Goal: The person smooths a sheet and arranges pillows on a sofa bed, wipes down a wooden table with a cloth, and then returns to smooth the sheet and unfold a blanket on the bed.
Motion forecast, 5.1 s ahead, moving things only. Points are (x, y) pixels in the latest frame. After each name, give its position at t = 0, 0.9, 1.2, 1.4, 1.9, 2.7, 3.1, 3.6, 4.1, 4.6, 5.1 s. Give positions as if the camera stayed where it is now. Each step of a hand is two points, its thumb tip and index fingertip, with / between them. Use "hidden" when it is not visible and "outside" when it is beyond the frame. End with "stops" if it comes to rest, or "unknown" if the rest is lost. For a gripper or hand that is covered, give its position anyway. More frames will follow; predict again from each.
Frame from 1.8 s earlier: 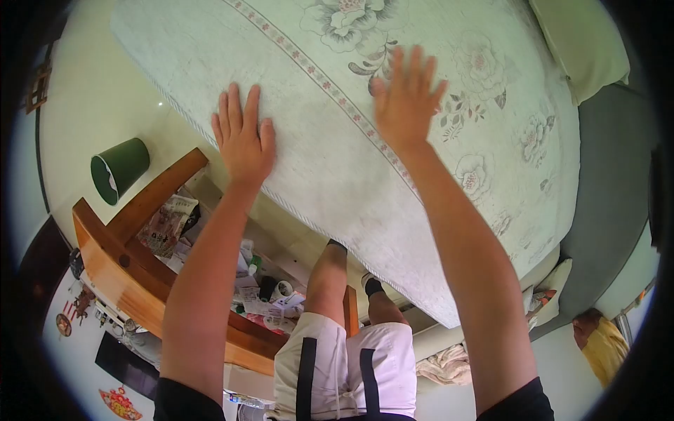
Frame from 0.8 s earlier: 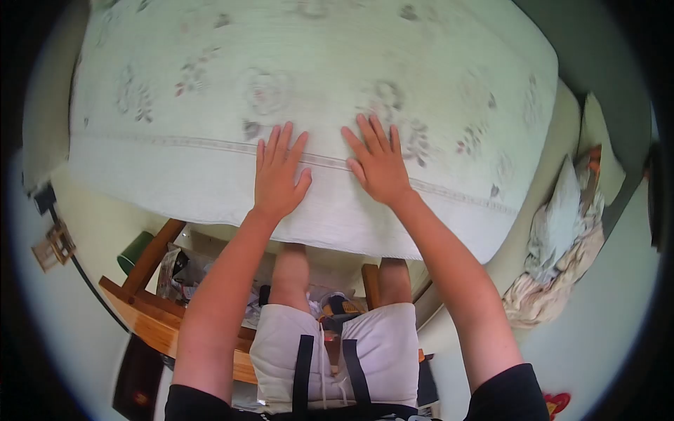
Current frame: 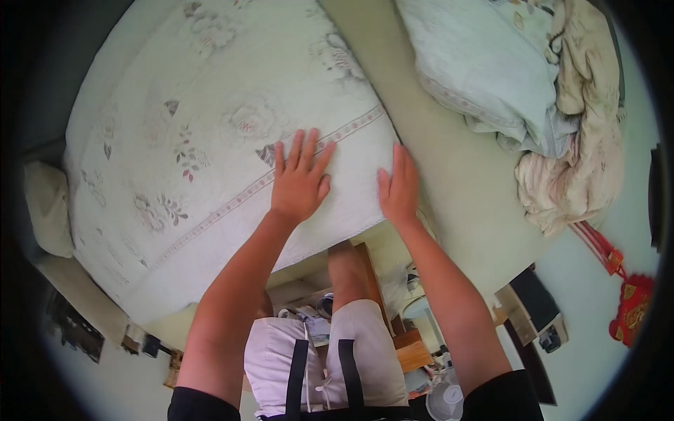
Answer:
left hand: (324, 178)/(330, 144) (197, 225)/(180, 204) (163, 266)/(148, 261) (161, 290)/(148, 285) (155, 303)/(149, 306) (155, 304)/(149, 305) (146, 301)/(141, 304) (146, 301)/(141, 304) (148, 299)/(143, 302) (149, 298)/(143, 302) (156, 303)/(157, 312)
right hand: (379, 171)/(397, 145) (260, 189)/(242, 161) (190, 226)/(172, 209) (155, 244)/(138, 237) (133, 273)/(122, 272) (133, 270)/(122, 264) (137, 282)/(128, 284) (132, 281)/(122, 282) (127, 279)/(117, 279) (110, 266)/(100, 264) (154, 295)/(151, 299)

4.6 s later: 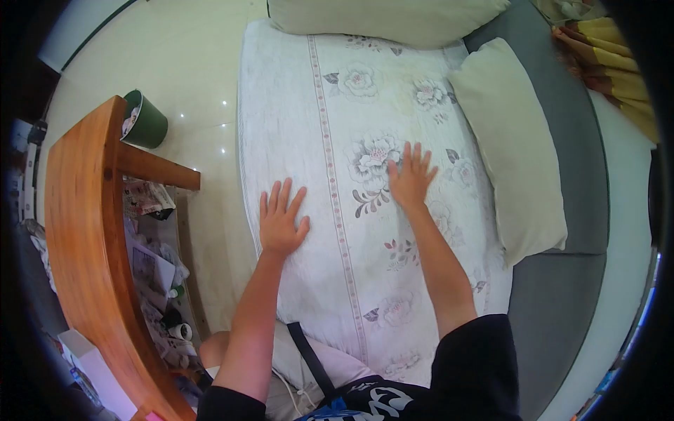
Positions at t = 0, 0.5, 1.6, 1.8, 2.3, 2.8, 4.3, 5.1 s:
left hand: (304, 220)/(302, 190) (279, 203)/(261, 181) (258, 195)/(240, 183) (259, 193)/(242, 182) (338, 214)/(339, 185) (367, 220)/(368, 192) (277, 218)/(258, 201) (311, 261)/(317, 237)
right hand: (390, 164)/(408, 144) (311, 256)/(302, 228) (394, 172)/(407, 152) (357, 184)/(373, 159) (366, 199)/(375, 173) (468, 197)/(483, 186) (302, 207)/(305, 177) (362, 244)/(364, 218)

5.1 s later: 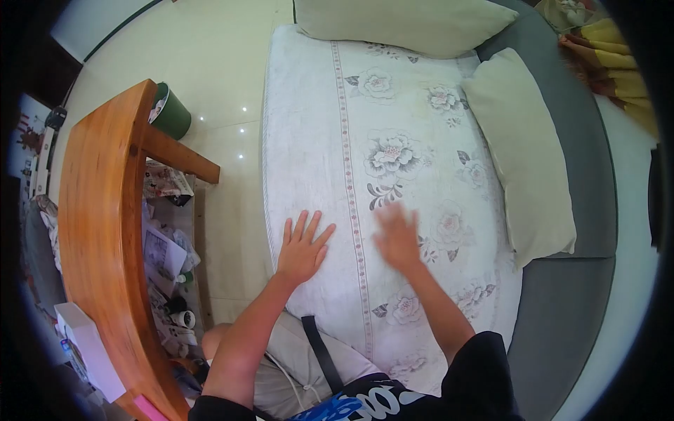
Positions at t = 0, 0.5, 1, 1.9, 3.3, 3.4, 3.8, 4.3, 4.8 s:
left hand: (324, 249)/(332, 226) (320, 251)/(330, 228) (330, 268)/(349, 253) (275, 294)/(294, 280) outside outside (311, 417)/(330, 420) outside outside
right hand: (375, 237)/(378, 210) (321, 281)/(325, 252) (362, 252)/(374, 229) (266, 363)/(268, 346) outside outside outside outside outside

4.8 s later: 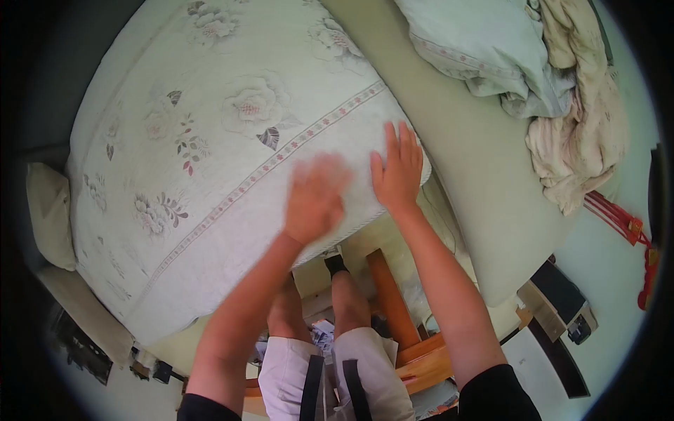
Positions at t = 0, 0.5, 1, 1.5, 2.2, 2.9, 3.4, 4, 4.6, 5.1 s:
pink cleaning cloth: (382, 385) (382, 385) (382, 385) (391, 382) (392, 386) (403, 388) (398, 381) (410, 382) (412, 382) (399, 378)
left hand: (334, 200)/(346, 169) (333, 233)/(338, 193) (411, 333)/(433, 323) (431, 366)/(440, 365) (428, 364)/(438, 361) (428, 364)/(438, 363) (439, 364)/(444, 365) stops
right hand: (374, 154)/(390, 124) (376, 219)/(396, 194) (424, 350)/(445, 343) (397, 377)/(404, 381) (396, 380)/(404, 381) (388, 398)/(387, 400) (408, 376)/(409, 380) (421, 375)/(421, 380) (424, 374)/(422, 379) (412, 371)/(411, 375)

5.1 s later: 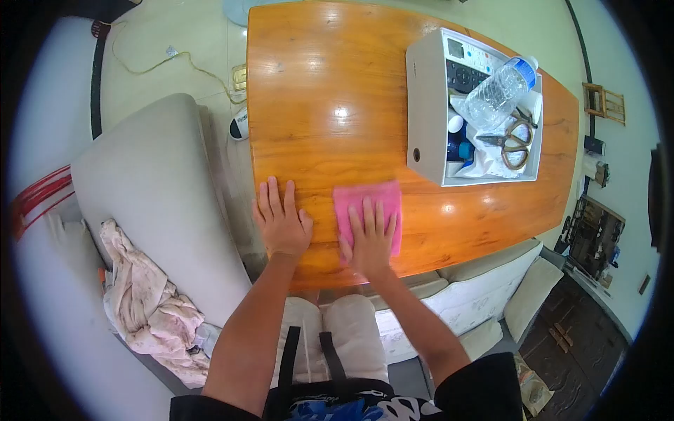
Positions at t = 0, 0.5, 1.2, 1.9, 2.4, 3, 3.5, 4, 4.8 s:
pink cleaning cloth: (368, 220) (357, 197) (363, 205) (363, 205) (363, 205) (431, 211) (429, 224) (399, 252) (397, 218)
right hand: (340, 238)/(350, 206) (337, 221)/(340, 190) (345, 231)/(346, 204) unknown

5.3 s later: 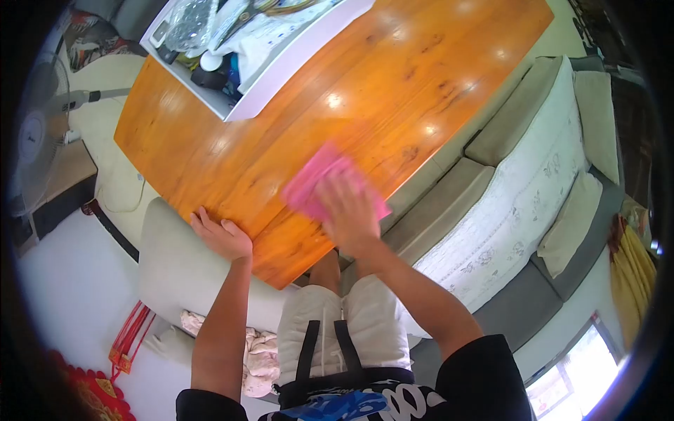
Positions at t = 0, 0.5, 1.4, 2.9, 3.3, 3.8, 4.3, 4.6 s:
pink cleaning cloth: (334, 187) (366, 153) (438, 52) (454, 76) (481, 55) (450, 96) (450, 93) (510, 42)
left hand: (221, 221)/(200, 208) (261, 216)/(242, 193) (392, 66)/(390, 32) (386, 67)/(385, 33) (386, 66)/(387, 31) (393, 64)/(391, 30) (390, 66)/(390, 30) (388, 67)/(388, 32)
right hand: (332, 214)/(324, 179) (350, 180)/(360, 145) (428, 60)/(447, 34) (455, 93)/(467, 64) (471, 64)/(493, 47) (480, 110)/(470, 94) (425, 102)/(440, 74) (492, 34)/(508, 27)

